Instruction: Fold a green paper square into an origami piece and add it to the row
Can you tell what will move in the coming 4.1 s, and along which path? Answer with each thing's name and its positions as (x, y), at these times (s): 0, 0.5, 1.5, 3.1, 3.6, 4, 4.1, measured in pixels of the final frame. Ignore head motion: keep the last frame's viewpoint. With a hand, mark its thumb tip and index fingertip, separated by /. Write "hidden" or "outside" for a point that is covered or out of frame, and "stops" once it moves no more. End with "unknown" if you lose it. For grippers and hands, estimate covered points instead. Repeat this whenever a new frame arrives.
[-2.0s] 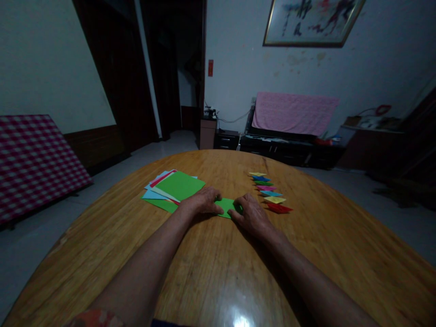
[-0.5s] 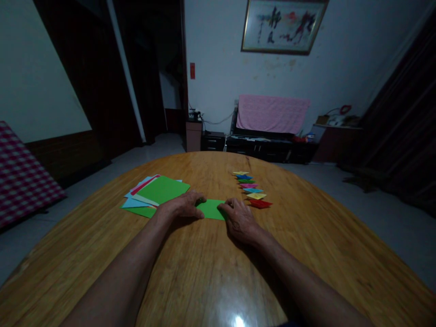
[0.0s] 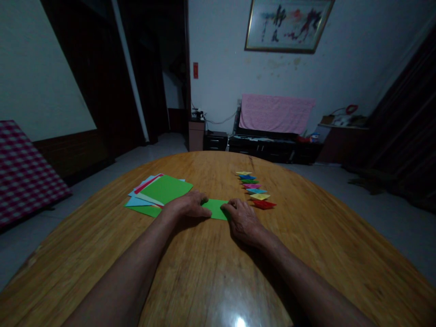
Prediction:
folded green paper: (216, 209) (217, 209) (213, 208) (225, 192) (222, 206) stops
left hand: (213, 213)/(207, 208) (217, 217)/(206, 202) (200, 209)/(203, 204) (212, 194)/(215, 200) (212, 215)/(208, 221) (212, 206)/(209, 213) (213, 206)/(210, 213)
right hand: (232, 217)/(222, 209) (231, 217)/(222, 209) (230, 214)/(223, 203) (234, 198)/(229, 195) (232, 213)/(230, 217) (230, 205)/(230, 204) (229, 206)/(228, 202)

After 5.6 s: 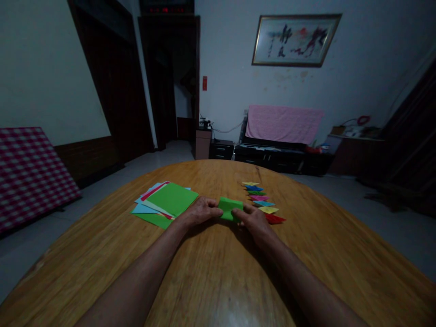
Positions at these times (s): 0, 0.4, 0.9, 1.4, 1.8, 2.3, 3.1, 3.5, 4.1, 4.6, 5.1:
folded green paper: (230, 209) (230, 210) (229, 210) (228, 212) (228, 213) (223, 220) (221, 222) (219, 224) (218, 222) (218, 223) (221, 223)
left hand: (223, 214)/(220, 217) (224, 212)/(214, 217) (224, 207)/(218, 212) (223, 206)/(220, 210) (222, 206)/(219, 210) (216, 213)/(215, 218) (216, 214)/(216, 216) (213, 221)/(218, 221) (213, 225)/(217, 222) (211, 223)/(216, 220) (215, 225)/(216, 217)
right hand: (233, 209)/(231, 206) (236, 205)/(232, 208) (236, 205)/(231, 208) (235, 206)/(231, 208) (236, 206)/(232, 208) (233, 214)/(230, 218) (228, 220)/(225, 226) (225, 222)/(220, 220) (220, 223)/(220, 218) (225, 223)/(220, 219) (232, 228)/(221, 220)

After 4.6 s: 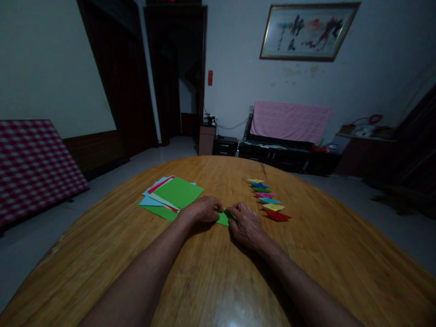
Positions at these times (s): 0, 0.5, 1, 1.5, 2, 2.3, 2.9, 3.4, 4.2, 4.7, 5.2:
folded green paper: (223, 218) (227, 218) (228, 217) (229, 216) (227, 217) (226, 217) (226, 217) (226, 218) (226, 218) (231, 209) (232, 208)
left hand: (217, 218)/(221, 215) (220, 220)/(222, 212) (220, 220)/(222, 212) (233, 222)/(223, 212) (221, 222)/(214, 211) (216, 216)/(210, 215) (218, 206)/(211, 206) (219, 214)/(218, 211) (226, 205)/(224, 205) (231, 202)/(232, 203) (230, 203)/(232, 202)
right hand: (231, 218)/(225, 214) (238, 223)/(227, 215) (239, 222)/(232, 216) (238, 223)/(232, 216) (238, 223)/(231, 215) (238, 223)/(231, 215) (239, 224)/(231, 216) (239, 223)/(234, 210) (238, 217)/(234, 214) (240, 208)/(236, 205) (241, 208)/(239, 207)

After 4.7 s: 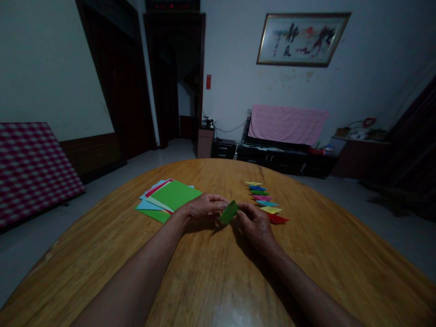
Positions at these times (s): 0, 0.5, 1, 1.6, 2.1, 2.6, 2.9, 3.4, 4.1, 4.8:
folded green paper: (229, 213) (229, 211) (230, 209) (226, 207) (217, 208) (225, 206) (232, 209) (230, 219) (223, 226) (220, 228)
left hand: (229, 206)/(230, 206) (227, 206)/(229, 205) (228, 202)/(229, 207) (222, 202)/(226, 205) (220, 209)/(220, 209) (230, 201)/(233, 194) (237, 205)/(239, 197) (222, 210)/(223, 189) (213, 222)/(225, 203) (209, 220)/(212, 202)
right hand: (238, 211)/(234, 209) (239, 211)/(237, 210) (240, 210)/(240, 210) (234, 217)/(233, 218) (231, 222)/(228, 224) (233, 198)/(231, 199) (236, 203)/(234, 205) (237, 217)/(236, 208) (232, 225)/(231, 203) (232, 224)/(233, 210)

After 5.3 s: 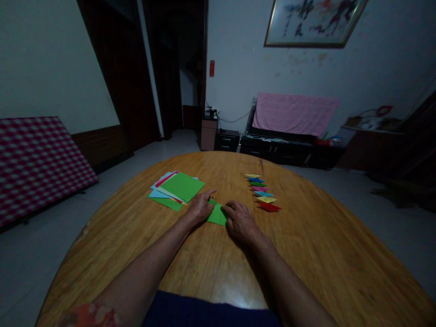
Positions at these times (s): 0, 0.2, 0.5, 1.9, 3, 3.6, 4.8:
left hand: (211, 205)/(216, 190) (213, 205)/(213, 191) (216, 207)/(218, 206) (214, 210)/(219, 211) (214, 213)/(219, 213) stops

